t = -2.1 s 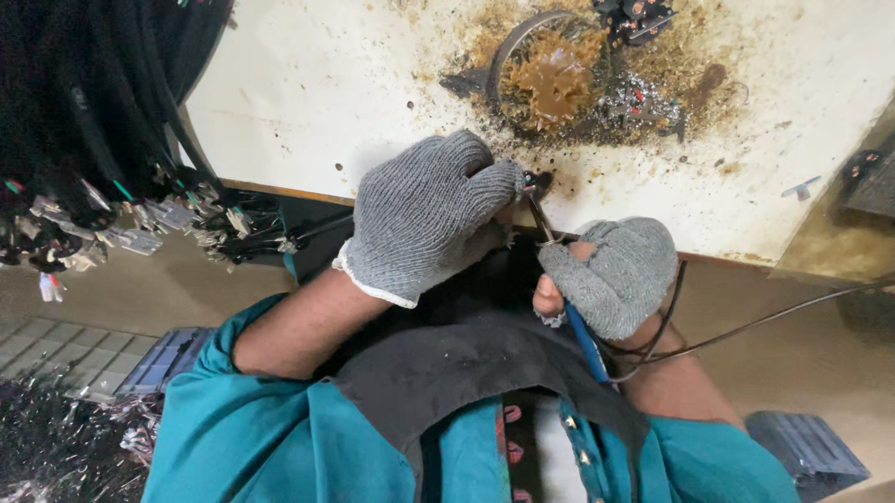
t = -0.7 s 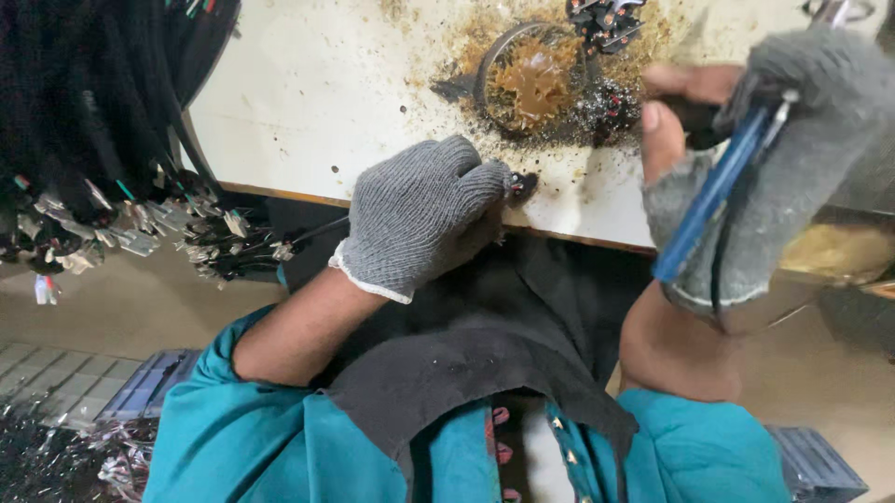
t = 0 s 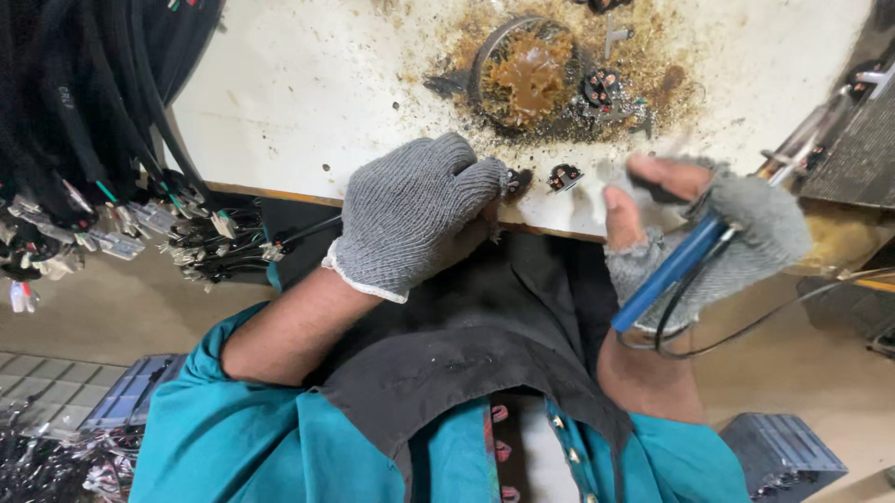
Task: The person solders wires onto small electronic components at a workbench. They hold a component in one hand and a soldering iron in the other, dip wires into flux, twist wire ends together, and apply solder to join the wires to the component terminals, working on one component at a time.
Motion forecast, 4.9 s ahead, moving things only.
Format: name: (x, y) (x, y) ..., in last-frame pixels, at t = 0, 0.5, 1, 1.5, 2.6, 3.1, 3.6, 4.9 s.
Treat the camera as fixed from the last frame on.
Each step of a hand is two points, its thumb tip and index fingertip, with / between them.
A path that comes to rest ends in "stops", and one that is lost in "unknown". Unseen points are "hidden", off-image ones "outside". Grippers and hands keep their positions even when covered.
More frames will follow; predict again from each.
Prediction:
blue-handled soldering iron: (719, 224) (597, 239) (618, 212) (606, 225) (602, 227) (645, 236) (606, 241) (610, 243)
black cable with round switch attached: (515, 182) (517, 181) (519, 183) (519, 183) (520, 190) (528, 211) hidden hidden
round black switch: (564, 177) (558, 176) (552, 175) (549, 176) (556, 171) (546, 185) stops
left hand: (488, 204)/(491, 184) (493, 202)/(493, 184) (493, 209)/(492, 188) (498, 212)/(494, 186) (507, 200)/(486, 192) (462, 255)/(475, 185) (698, 160)/(692, 119) (245, 230)/(233, 197)
right hand: (611, 173)/(680, 164) (554, 206)/(553, 187) (567, 191)/(566, 165) (563, 191)/(557, 170) (548, 190)/(566, 178) (610, 188)/(571, 165) (620, 207)/(617, 177) (520, 223)/(561, 185)

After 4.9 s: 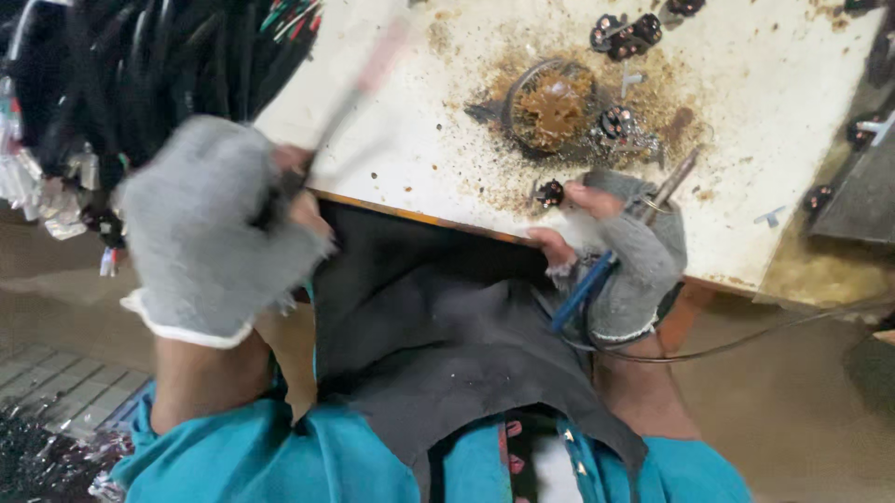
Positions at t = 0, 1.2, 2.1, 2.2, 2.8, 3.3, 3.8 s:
blue-handled soldering iron: (620, 249) (623, 284) (648, 320) (647, 320) (638, 278) (638, 278) (638, 268)
black cable with red and green wires: (310, 161) (512, 271) (525, 282) (523, 286) (506, 262) (505, 268) (504, 251)
left hand: (307, 201)/(304, 169) (520, 283)/(517, 253) (518, 291)/(520, 267) (524, 291)/(523, 275) (512, 277)/(506, 262) (529, 282)/(524, 253) (521, 238)/(507, 220)
right hand: (538, 227)/(577, 195) (550, 280)/(553, 266) (553, 294)/(565, 283) (552, 290)/(559, 286) (552, 271)/(561, 259) (553, 280)/(556, 270) (579, 237)/(595, 236)

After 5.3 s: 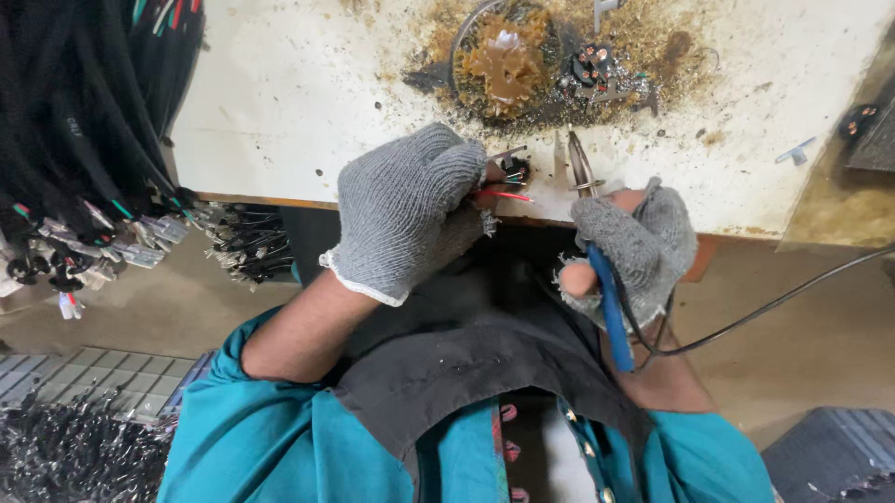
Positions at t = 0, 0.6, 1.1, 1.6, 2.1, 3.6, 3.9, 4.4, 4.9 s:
blue-handled soldering iron: (597, 251) (577, 268) (558, 271) (574, 274) (558, 273) (600, 182) (631, 187) (612, 202) (621, 213)
round black switch: (513, 170) (513, 170) (513, 170) (513, 170) (513, 170) (495, 166) (508, 160) stops
black cable with red and green wires: (496, 193) (496, 185) (493, 185) (491, 188) (488, 185) (489, 186) (490, 191) (500, 203) (504, 210)
left hand: (480, 211)/(487, 179) (491, 200)/(482, 173) (486, 199)/(477, 167) (485, 205)/(476, 168) (487, 196)/(477, 163) (481, 211)/(479, 160) (483, 213)/(478, 193) (470, 237)/(477, 194) (483, 232)/(484, 202)
right hand: (553, 275)/(585, 216) (539, 260)/(549, 234) (530, 255)/(535, 248) (543, 246)/(556, 243) (524, 239)/(540, 268) (528, 176)/(528, 160) (533, 202)/(555, 159) (517, 195)/(538, 196) (523, 207)/(542, 190)

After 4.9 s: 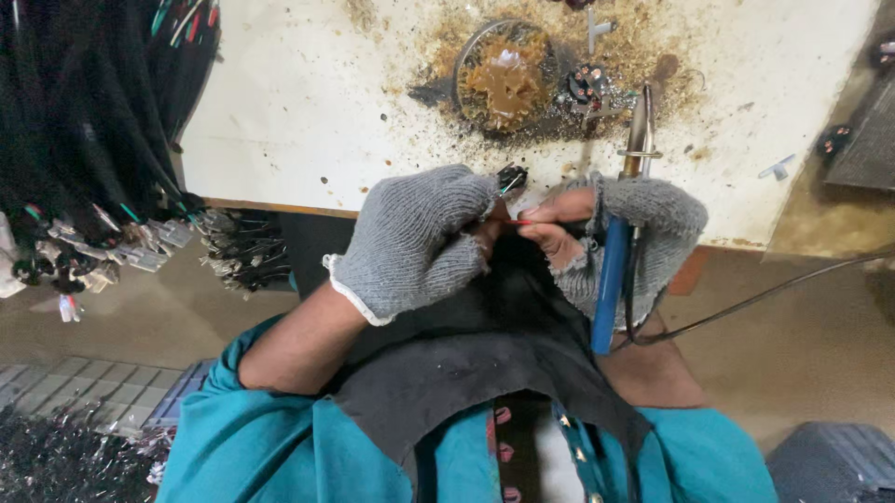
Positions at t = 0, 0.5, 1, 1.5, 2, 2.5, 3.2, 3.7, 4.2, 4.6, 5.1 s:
blue-handled soldering iron: (620, 224) (626, 241) (662, 214) (648, 210) (637, 221) (635, 227) (578, 244) (582, 222) (575, 224) (578, 275) (558, 277)
round black switch: (512, 177) (518, 175) (420, 57) (444, 16) (445, 24) (418, 73) (519, 223) (507, 183) (507, 182) (514, 182) (511, 169)
black cable with red and green wires: (509, 219) (505, 216) (397, 129) (410, 77) (414, 85) (399, 143) (502, 228) (496, 186) (498, 185) (498, 183) (494, 175)
left hand: (489, 240)/(490, 211) (507, 242)/(494, 217) (449, 106)/(425, 120) (448, 86)/(425, 88) (455, 83)/(432, 88) (440, 127)/(407, 142) (481, 271)/(475, 238) (478, 210)/(477, 192) (493, 195)/(472, 199) (495, 196)/(473, 203) (480, 212)/(471, 187)
right hand: (526, 217)/(545, 200) (535, 230)/(540, 223) (574, 196)/(603, 192) (568, 174)/(577, 174) (560, 181)/(572, 185) (557, 190)/(582, 195) (521, 224)/(522, 209) (518, 202)/(536, 205) (541, 188)/(529, 167) (529, 288)/(551, 228) (524, 245)/(540, 277)

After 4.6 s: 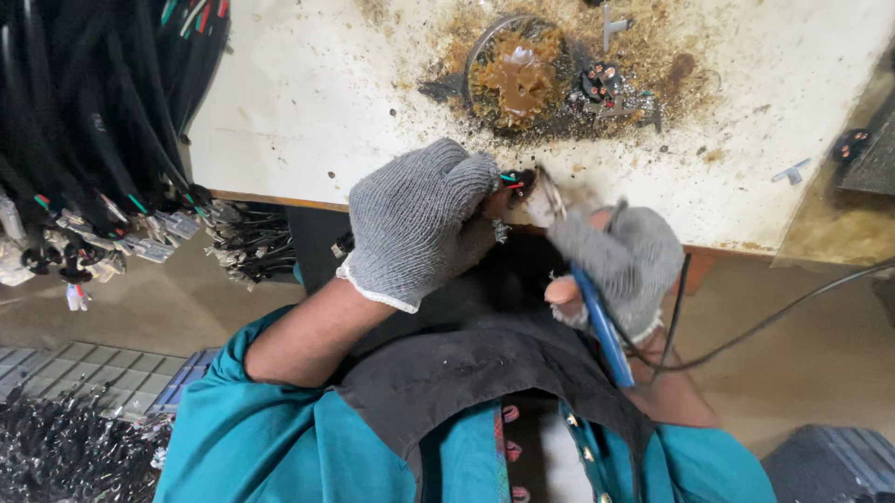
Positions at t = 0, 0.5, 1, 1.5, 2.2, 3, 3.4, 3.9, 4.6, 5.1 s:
blue-handled soldering iron: (582, 277) (561, 277) (555, 280) (567, 283) (561, 287) (692, 175) (584, 293) (586, 281) (598, 285) (633, 233)
left hand: (500, 195)/(478, 203) (485, 211)/(477, 186) (489, 212)/(476, 188) (487, 220)/(474, 192) (488, 218)/(475, 189) (486, 203)/(469, 191) (482, 223)/(474, 200) (485, 216)/(471, 194) (483, 211)/(472, 184) (486, 206)/(472, 188)
right hand: (532, 288)/(555, 228) (528, 244)/(544, 276) (527, 242)/(542, 273) (526, 273)/(534, 249) (547, 272)/(559, 274) (595, 169)/(685, 140) (568, 285)/(600, 233) (562, 276)/(592, 238) (570, 263)/(583, 241) (574, 206)/(616, 174)

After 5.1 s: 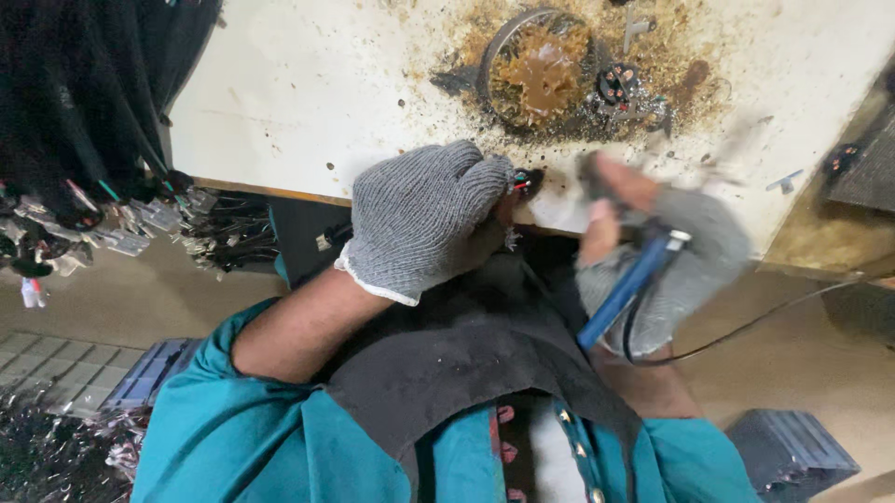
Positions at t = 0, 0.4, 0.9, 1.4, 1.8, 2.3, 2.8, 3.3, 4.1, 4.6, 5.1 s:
blue-handled soldering iron: (660, 240) (720, 122) (643, 242) (634, 260) (634, 266) (642, 226) (624, 215) (635, 242) (629, 214) (630, 194) (590, 210)
round black switch: (617, 84) (611, 90) (583, 172) (562, 232) (566, 212) (568, 180) (580, 168) (570, 177) (556, 192) (559, 188) (534, 212)
left hand: (503, 206)/(492, 187) (508, 198)/(494, 194) (509, 198)/(491, 192) (505, 208)/(490, 201) (504, 208)/(490, 196) (511, 199)/(493, 192) (509, 195)/(489, 190) (510, 218)/(492, 212) (507, 215)/(493, 202) stops
right hand: (600, 211)/(647, 181) (627, 103)/(686, 97) (562, 200)/(588, 192) (572, 229)/(586, 227) (565, 218)/(586, 235) (570, 195)/(592, 189) (576, 185)/(588, 172) (577, 198)/(595, 193) (548, 212)/(591, 202) (548, 195)/(601, 179) (534, 218)/(570, 182)

